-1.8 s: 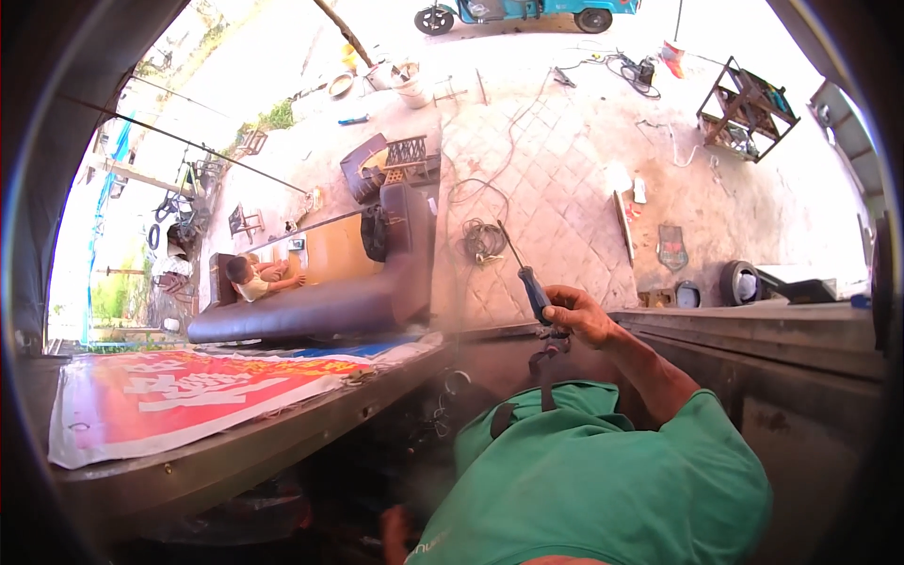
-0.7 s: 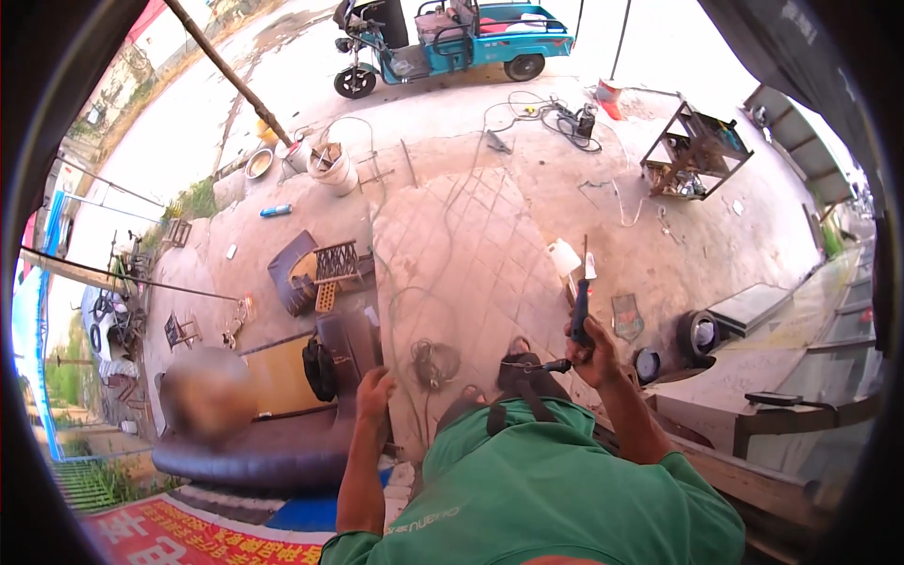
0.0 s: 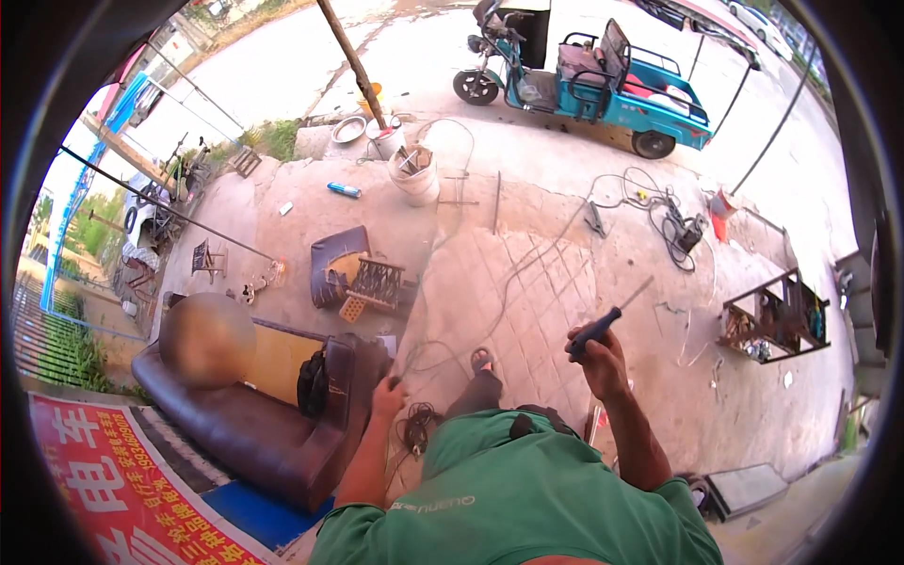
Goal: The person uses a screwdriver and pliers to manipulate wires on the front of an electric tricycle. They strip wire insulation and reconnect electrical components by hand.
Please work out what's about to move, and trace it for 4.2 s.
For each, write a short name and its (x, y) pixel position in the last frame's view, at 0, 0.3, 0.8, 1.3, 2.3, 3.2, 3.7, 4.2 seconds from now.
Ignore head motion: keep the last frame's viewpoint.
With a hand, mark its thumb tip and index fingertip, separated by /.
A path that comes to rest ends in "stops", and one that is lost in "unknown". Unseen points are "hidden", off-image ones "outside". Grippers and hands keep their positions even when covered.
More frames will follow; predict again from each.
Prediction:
blue-handled screwdriver: (612, 316) (588, 314) (603, 272) (568, 190) (529, 91) (481, 75) (457, 62) (441, 55)
small dark pliers: (401, 376) (371, 417) (426, 275) (427, 245) (442, 142) (403, 82) (416, 53) (426, 32)
left hand: (405, 383)/(403, 382) (380, 417)/(380, 423) (434, 270)/(431, 275) (434, 237)/(435, 245) (444, 130)/(446, 135) (405, 75)/(405, 78) (390, 64)/(388, 67) (426, 28)/(426, 29)
right hand: (593, 342)/(584, 328) (591, 307)/(587, 311) (599, 273)/(600, 277) (563, 192)/(566, 194) (525, 94)/(527, 97) (479, 76)/(480, 79) (452, 63)/(454, 65) (436, 54)/(436, 57)

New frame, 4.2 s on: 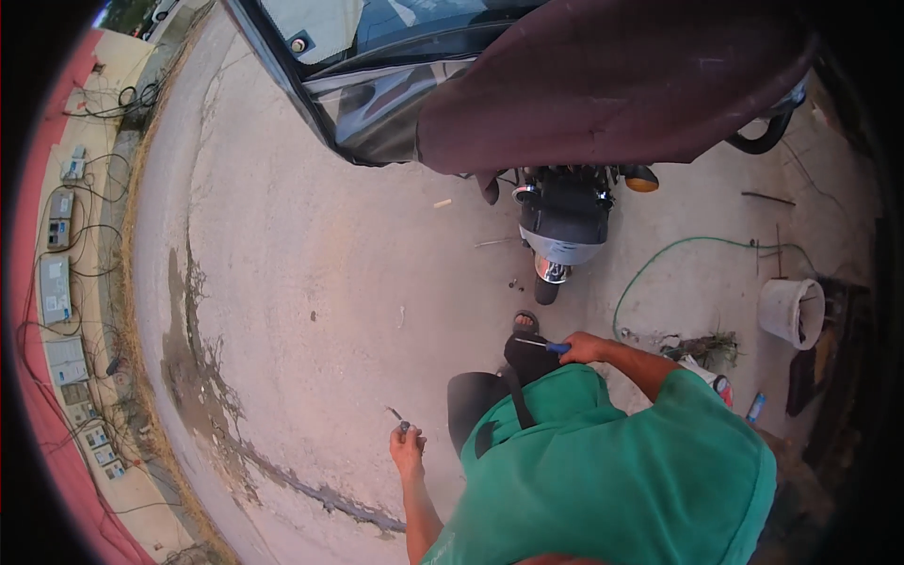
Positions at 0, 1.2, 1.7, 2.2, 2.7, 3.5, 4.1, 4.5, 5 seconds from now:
blue-handled screwdriver: (551, 346) (547, 261) (545, 259) (542, 256) (578, 259) (580, 180) (575, 151) (593, 184) (582, 162)
small dark pliers: (401, 421) hidden (506, 250) stops
tricycle steering assembly with silver and black headlight: (565, 219) (565, 219) (565, 219) (554, 199) (540, 194) (540, 212) stops
left hand: (412, 429)/(410, 428) (499, 245)/(500, 239) (471, 229)/(478, 218) (571, 154)/(582, 109) (566, 122)/(568, 57) (582, 133)/(565, 63) (587, 133)/(577, 70) (591, 132)/(582, 71) (592, 139)/(586, 82)
right hand: (563, 364)/(567, 361) (541, 268)/(547, 260) (537, 265)/(542, 261) (539, 267)/(545, 260) (568, 270)/(572, 262) (579, 195)/(564, 184) (566, 165)/(554, 157) (598, 190)/(579, 185) (586, 161)/(568, 167)

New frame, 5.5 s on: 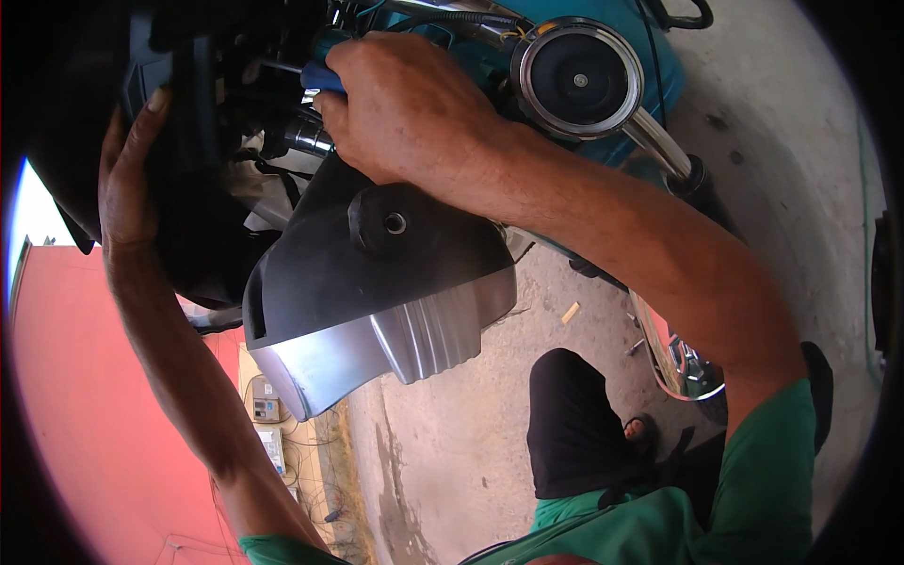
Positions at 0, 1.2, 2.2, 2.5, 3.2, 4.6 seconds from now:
blue-handled screwdriver: (315, 78) (318, 79) (340, 75) (339, 73) (336, 79) (354, 83)
tricycle steering assembly with silver and black headlight: (379, 282) (402, 291) (405, 276) (404, 271) (396, 293) (396, 293)
left hand: (155, 91)/(148, 86) (168, 92)/(144, 93) (182, 94)/(168, 79) (186, 90)/(174, 70) (142, 122)/(139, 96) (344, 75)/(352, 51)
right hand: (320, 109)/(353, 108) (324, 98)/(344, 81) (339, 74)/(354, 83) (342, 85)/(354, 52) (340, 99)/(353, 59) (382, 111)/(401, 73)

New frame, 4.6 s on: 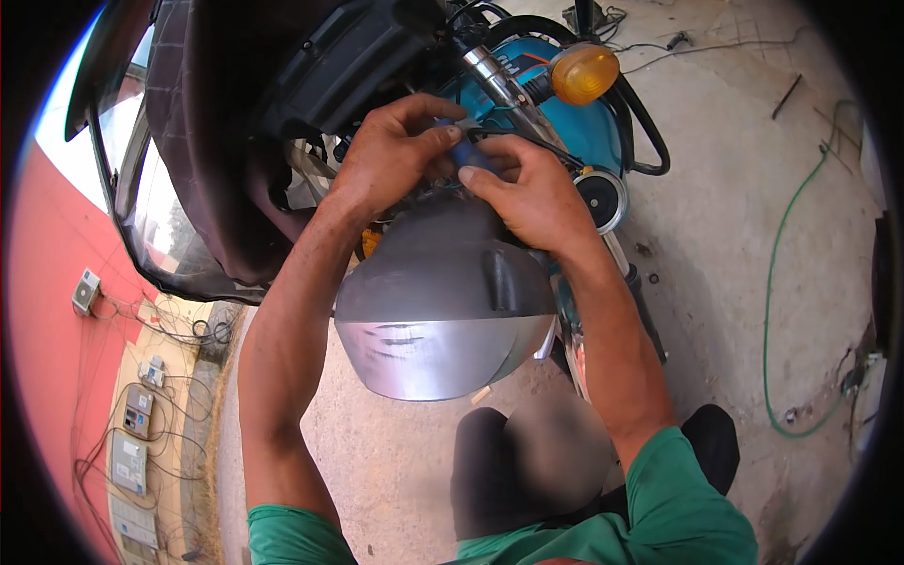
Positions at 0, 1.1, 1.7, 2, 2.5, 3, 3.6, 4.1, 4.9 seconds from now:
left hand: (458, 133)/(463, 119) (449, 128)/(460, 114) (450, 125)/(458, 107) (448, 129)/(453, 108) (451, 125)/(451, 104) (457, 127)/(456, 107) (451, 122)/(452, 102) (447, 124)/(452, 103) (448, 119)/(450, 93)
right hand: (472, 172)/(481, 151) (475, 171)/(483, 171) (480, 158)/(485, 155) (468, 181)/(483, 159) (472, 169)/(486, 148) (479, 155)/(483, 148) (470, 163)/(478, 147) (470, 174)/(482, 147) (472, 164)/(480, 149)

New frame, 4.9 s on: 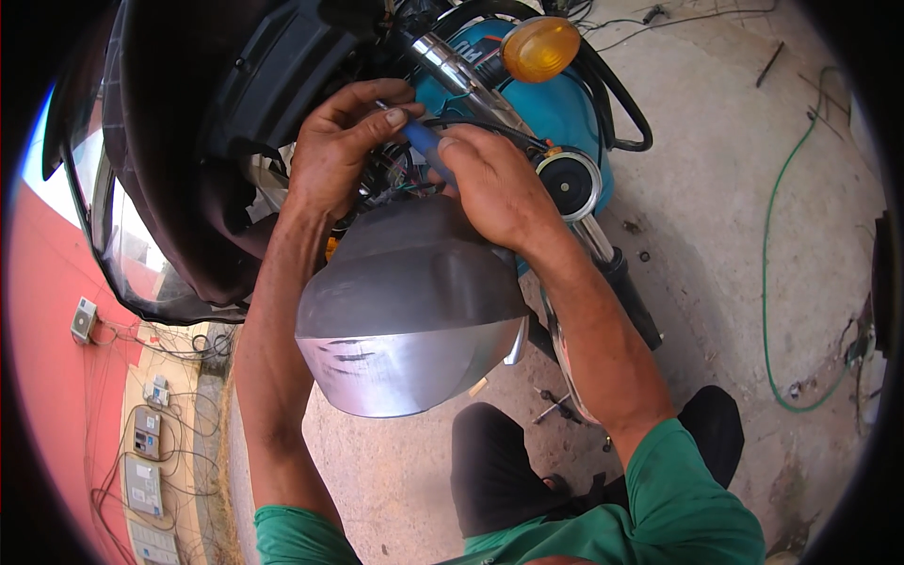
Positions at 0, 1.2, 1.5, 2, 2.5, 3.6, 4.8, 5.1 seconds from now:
blue-handled screwdriver: (412, 130) (413, 132) (418, 130) (418, 130) (419, 123) (418, 125) (433, 115) (442, 122)
ignition switch with black cable: hidden hidden hidden hidden hidden hidden (186, 274) (294, 464)
left hand: (400, 116)/(402, 88) (399, 124)/(402, 91) (399, 123)/(403, 90) (398, 122)/(401, 88) (387, 128)/(388, 96) (365, 117)/(348, 86) (209, 336)/(176, 303) (304, 482)/(282, 475)
right hand: (431, 160)/(440, 142) (424, 163)/(426, 131) (425, 143)/(426, 119) (422, 154)/(429, 120) (427, 157)/(434, 121) (431, 158)/(435, 126) (467, 130)/(439, 115) (454, 141)/(429, 130)

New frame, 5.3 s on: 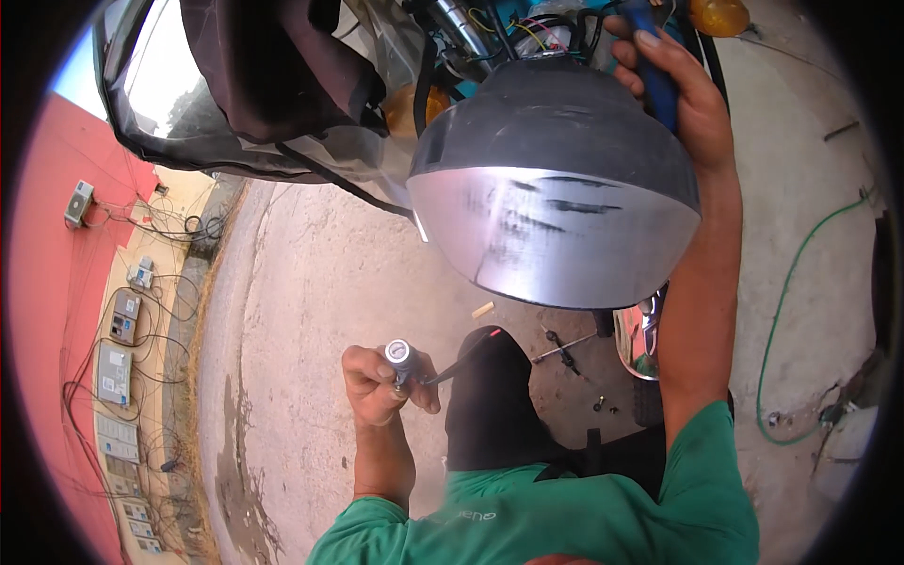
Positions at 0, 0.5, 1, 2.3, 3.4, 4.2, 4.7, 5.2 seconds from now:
blue-handled screwdriver: (644, 31) (645, 375) hidden (574, 353) (573, 356) (576, 356) (577, 352) (586, 347)
ignition switch with black cable: (403, 363) (498, 370) (565, 387) (551, 369) (548, 371) (553, 364) (556, 362) (563, 354)
left hand: (392, 386)/(380, 369) (482, 365)/(492, 348) (540, 355)/(548, 349) (540, 374)/(548, 370) (538, 363)/(541, 363) (543, 356)/(544, 357) (547, 375)/(550, 356) (546, 368)/(551, 353)
right hand: (658, 35)/(612, 20) (624, 379)/(621, 350) (558, 366)/(567, 351) (555, 365)/(557, 369) (552, 374)/(554, 361) (554, 372)/(558, 358) (558, 368)/(565, 356) (565, 358)/(573, 348)

